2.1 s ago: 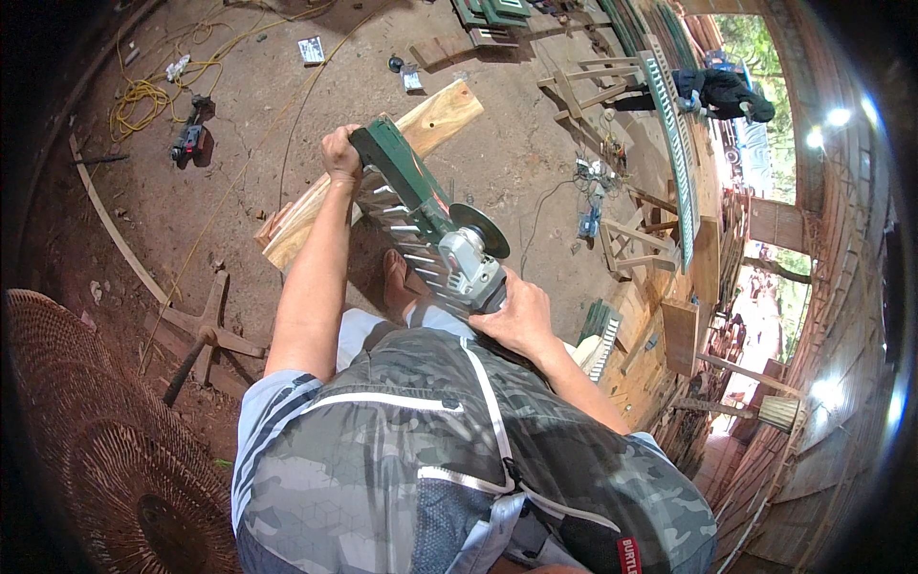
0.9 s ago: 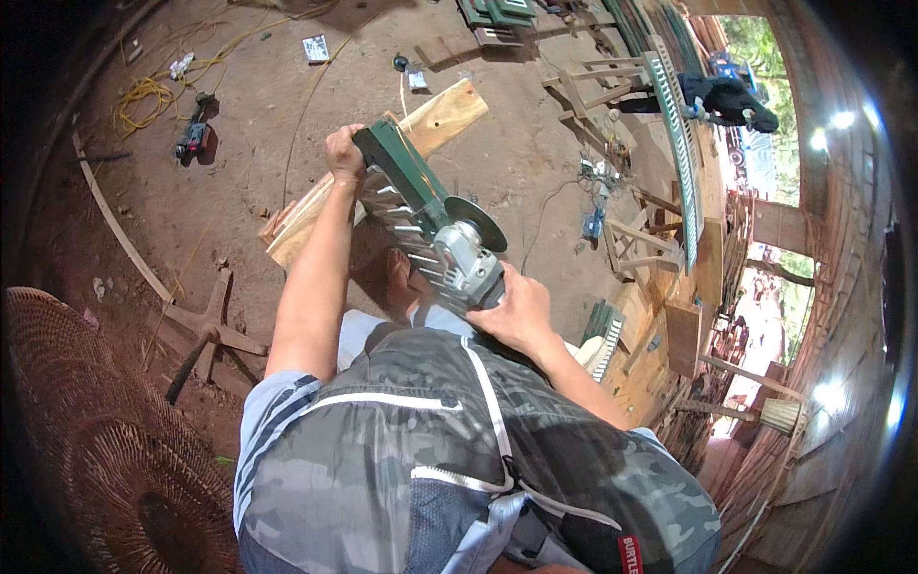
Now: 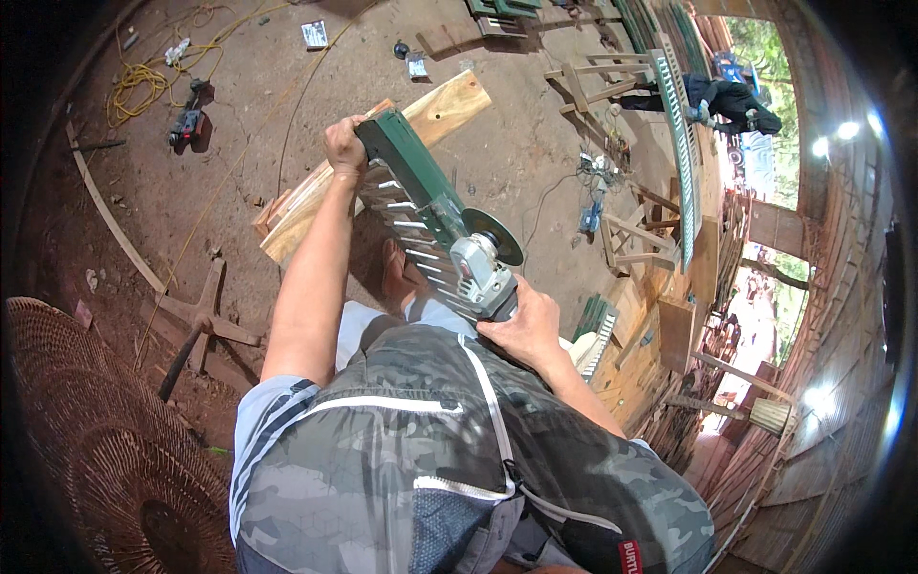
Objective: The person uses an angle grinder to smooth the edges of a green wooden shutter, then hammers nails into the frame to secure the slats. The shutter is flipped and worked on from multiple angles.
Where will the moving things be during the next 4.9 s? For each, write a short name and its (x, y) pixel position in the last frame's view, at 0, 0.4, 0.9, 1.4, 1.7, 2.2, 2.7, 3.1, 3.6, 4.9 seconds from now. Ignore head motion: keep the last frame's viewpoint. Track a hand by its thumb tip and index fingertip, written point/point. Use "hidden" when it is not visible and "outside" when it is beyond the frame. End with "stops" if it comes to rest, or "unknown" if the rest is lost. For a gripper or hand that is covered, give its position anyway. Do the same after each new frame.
angle grinder: (485, 273) (484, 264) (485, 260) (486, 261) (486, 260) (486, 260) (484, 260) (483, 260) (482, 260) (524, 269)
green louvered wooden shutter: (436, 234) (436, 226) (438, 224) (438, 224) (439, 225) (440, 222) (439, 221) (437, 223) (437, 223) (451, 248)
right hand: (484, 320)/(504, 280) (483, 313)/(505, 274) (485, 310)/(507, 270) (485, 313)/(503, 269) (484, 311)/(506, 274) (485, 310)/(507, 270) (484, 310)/(505, 273) (483, 311)/(505, 274) (481, 310)/(504, 273) (510, 316)/(534, 277)

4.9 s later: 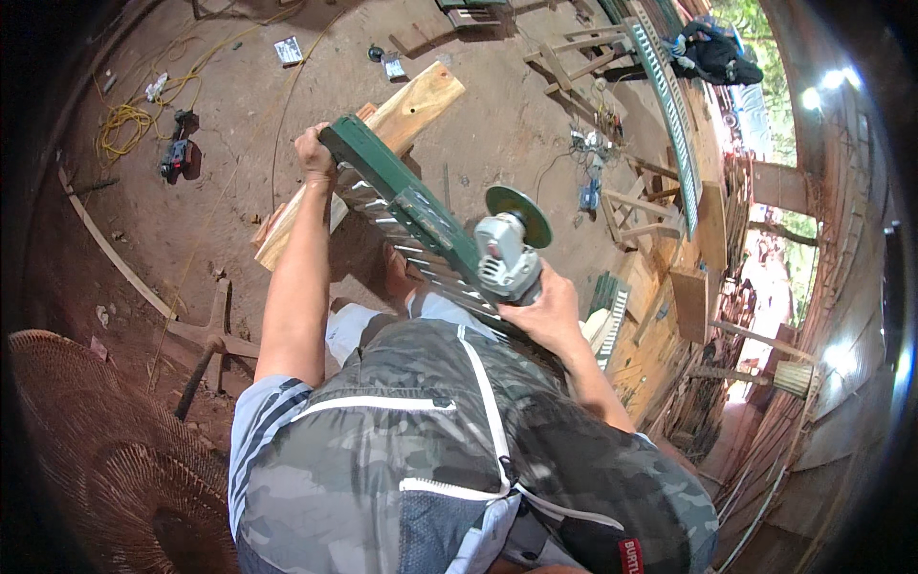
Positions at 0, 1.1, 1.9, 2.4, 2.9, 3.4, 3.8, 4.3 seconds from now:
angle grinder: (509, 255) (473, 271) (469, 267) stops
green louvered wooden shutter: (442, 244) (421, 240) (424, 234) stops
right hand: (500, 305)/(521, 263) (468, 317)/(492, 278) (469, 314)/(491, 278) stops

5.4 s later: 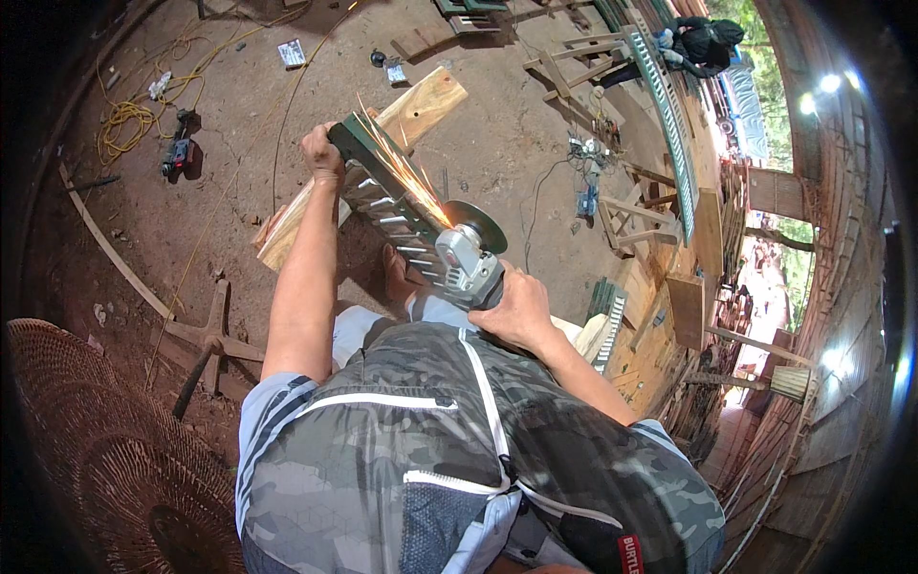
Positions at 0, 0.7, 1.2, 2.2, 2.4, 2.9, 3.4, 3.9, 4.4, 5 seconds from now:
angle grinder: (470, 261) (470, 261) (470, 262) (471, 260) (469, 260) (469, 260) (468, 260) (503, 269) (482, 274) (473, 267)
green louvered wooden shutter: (425, 231) (424, 231) (424, 233) (425, 232) (425, 231) (426, 232) (425, 231) (438, 245) (428, 242) (424, 239)

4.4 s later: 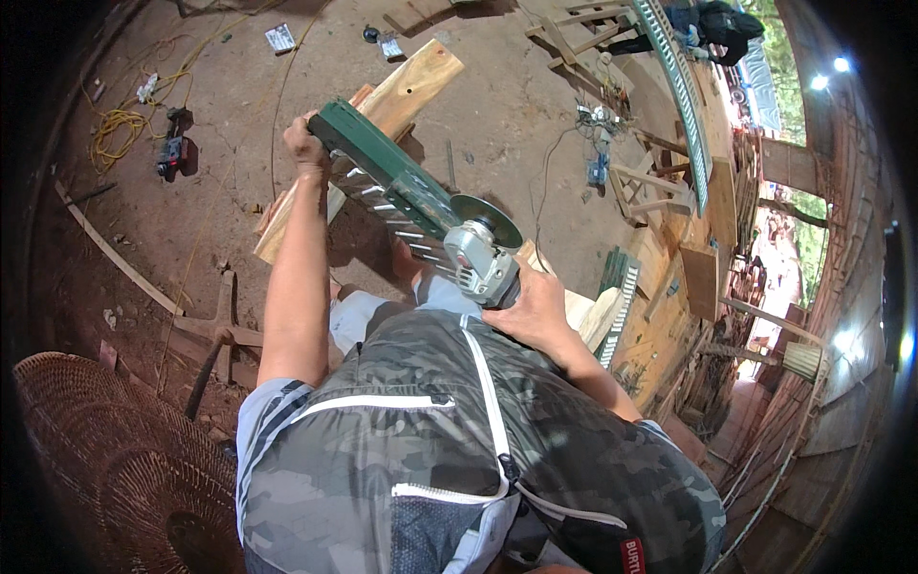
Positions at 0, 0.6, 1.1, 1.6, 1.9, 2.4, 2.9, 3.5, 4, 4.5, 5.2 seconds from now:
angle grinder: (483, 260) (474, 253) (471, 246) (474, 245) (472, 245) (470, 244) (469, 244) (470, 244) (469, 244) (468, 244) (509, 256)
left hand: (314, 119)/(316, 117) (317, 117)/(321, 116) (320, 112)/(323, 117) (320, 114)/(326, 115) (316, 114)/(322, 116) (318, 115)/(323, 116) (317, 113)/(322, 114) (316, 115)/(322, 113) (315, 115)/(323, 112) (315, 114)/(321, 110) (294, 120)/(313, 121)
right hand: (482, 306)/(503, 264) (477, 303)/(496, 263) (475, 298)/(495, 261) (478, 294)/(500, 260) (476, 294)/(497, 260) (474, 294)/(496, 261) (473, 294)/(495, 260) (473, 294)/(495, 261) (472, 293)/(495, 261) (473, 295)/(492, 253) (505, 300)/(524, 263)

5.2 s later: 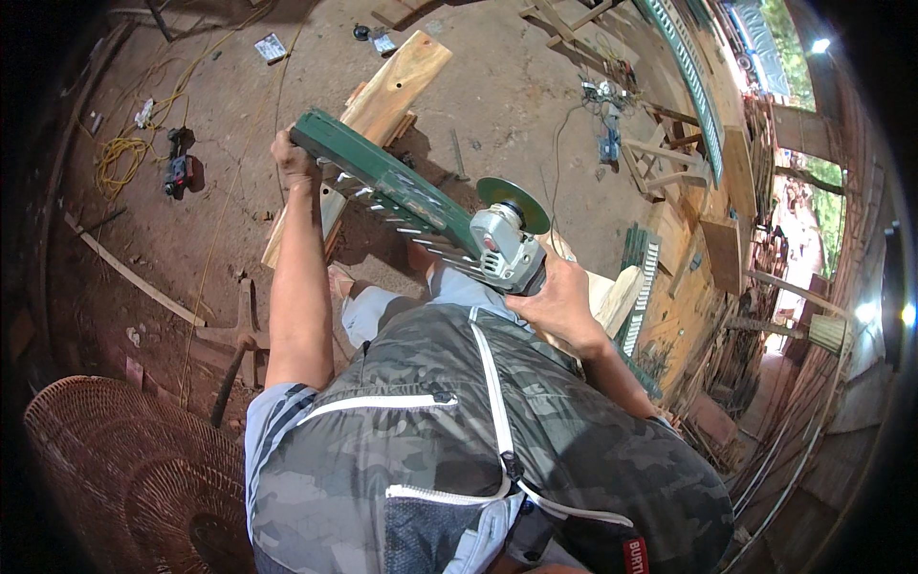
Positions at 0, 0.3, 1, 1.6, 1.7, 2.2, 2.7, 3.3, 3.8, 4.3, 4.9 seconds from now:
angle grinder: (508, 245) (485, 239) (457, 239) (454, 240) (456, 233) (453, 233) (451, 232) (568, 208) (571, 216) (548, 208) (448, 184)
green louvered wooden shutter: (442, 227) (428, 218) (414, 209) (413, 210) (415, 204) (412, 203) (411, 202) (453, 234) (433, 245) (418, 245) (400, 247)
left hand: (283, 132)/(302, 130) (290, 131)/(304, 128) (305, 128)/(307, 125) (305, 129)/(309, 129) (306, 125)/(310, 126) (304, 125)/(308, 125) (302, 124)/(307, 125) (291, 131)/(300, 132) (263, 143)/(284, 139) (263, 142)/(282, 138) (254, 149)/(272, 139)
right hand: (506, 291)/(524, 251) (488, 287)/(505, 246) (469, 287)/(490, 250) (464, 290)/(489, 251) (463, 286)/(487, 246) (467, 285)/(482, 236) (467, 286)/(480, 232) (555, 244)/(557, 220) (563, 230)/(563, 219) (539, 220)/(541, 215) (437, 208)/(463, 196)

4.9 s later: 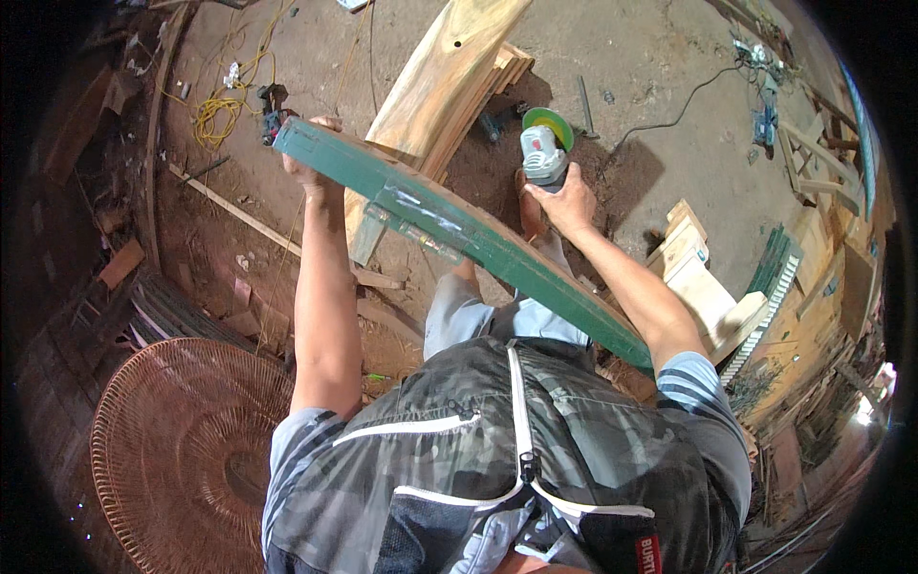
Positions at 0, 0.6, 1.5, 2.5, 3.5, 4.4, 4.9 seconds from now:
angle grinder: (546, 158) (539, 147) (529, 167) (457, 205) hidden (460, 252) hidden
green louvered wooden shutter: (470, 237) (455, 242) (474, 251) (655, 164) (671, 120) (657, 221) (657, 221)
left hand: (289, 146)/(313, 127) (285, 150)/(312, 127) (499, 222)/(489, 223) (483, 217)/(472, 216) (475, 209)/(456, 198) (464, 337)/(456, 329) (578, 364)/(569, 354)
right hand: (529, 188)/(565, 174) (516, 175)/(547, 169) (517, 181)/(525, 180) (754, 207)/(747, 201) (711, 155)/(712, 149) (523, 382)/(529, 376) (580, 420)/(577, 415)

